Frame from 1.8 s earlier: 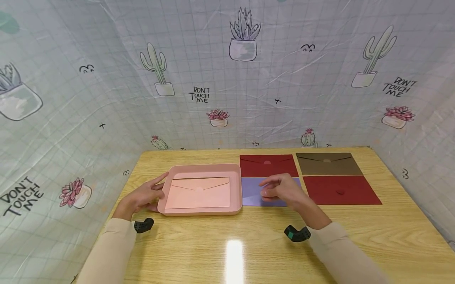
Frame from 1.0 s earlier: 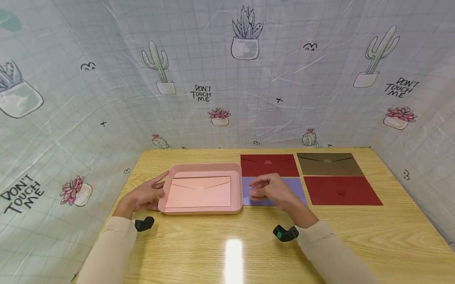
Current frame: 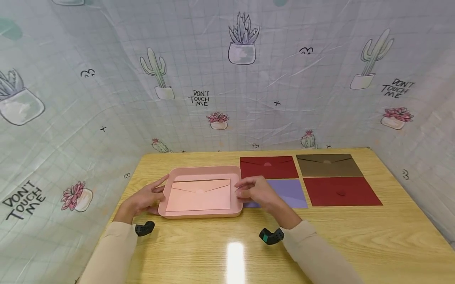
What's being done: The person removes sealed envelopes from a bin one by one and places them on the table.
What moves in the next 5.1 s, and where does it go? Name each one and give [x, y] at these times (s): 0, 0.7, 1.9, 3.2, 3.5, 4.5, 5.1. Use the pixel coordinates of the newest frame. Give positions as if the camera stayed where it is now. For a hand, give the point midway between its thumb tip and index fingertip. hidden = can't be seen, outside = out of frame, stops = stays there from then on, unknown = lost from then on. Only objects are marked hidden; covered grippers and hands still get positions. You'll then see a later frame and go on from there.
pink envelope: [200, 195] [200, 195] [199, 190] [198, 190] [200, 189] [208, 185] [217, 184]
right hand: [235, 191] [228, 182] [229, 175] [218, 179] [221, 179] [233, 172] [244, 172]

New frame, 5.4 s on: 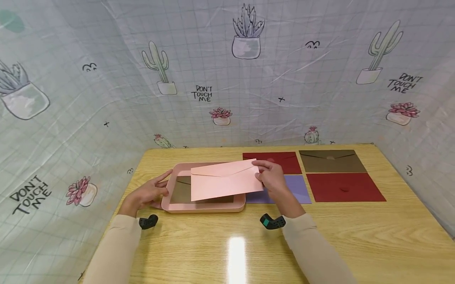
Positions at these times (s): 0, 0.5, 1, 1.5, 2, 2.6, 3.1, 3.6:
pink envelope: [225, 180] [234, 180] [244, 180] [254, 181] [261, 181] [267, 181] [274, 184] [281, 184]
right hand: [253, 169] [263, 168] [273, 168] [282, 171] [291, 171] [297, 171] [304, 173] [309, 174]

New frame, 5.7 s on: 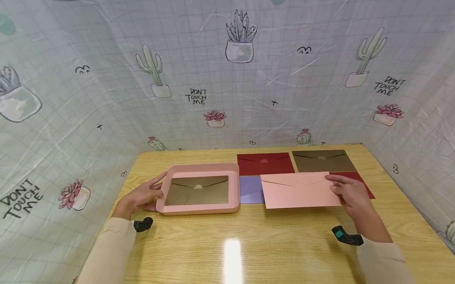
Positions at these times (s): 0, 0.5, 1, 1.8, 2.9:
pink envelope: hidden [306, 192] [316, 197] [331, 205] [344, 214]

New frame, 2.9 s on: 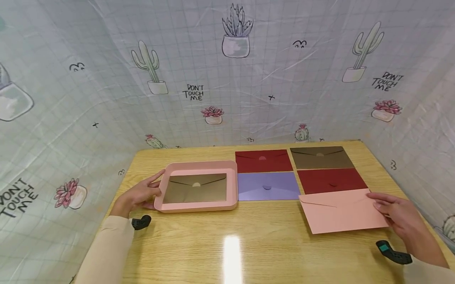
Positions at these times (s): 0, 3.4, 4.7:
pink envelope: [341, 211] [352, 216] [351, 215]
right hand: [369, 199] [382, 208] [384, 205]

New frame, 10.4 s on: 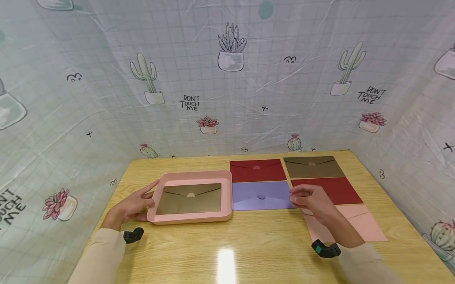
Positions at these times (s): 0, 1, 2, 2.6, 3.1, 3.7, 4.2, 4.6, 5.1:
right hand: [289, 196] [252, 193] [233, 191] [227, 186] [223, 185] [220, 183] [221, 182] [217, 182] [216, 179]

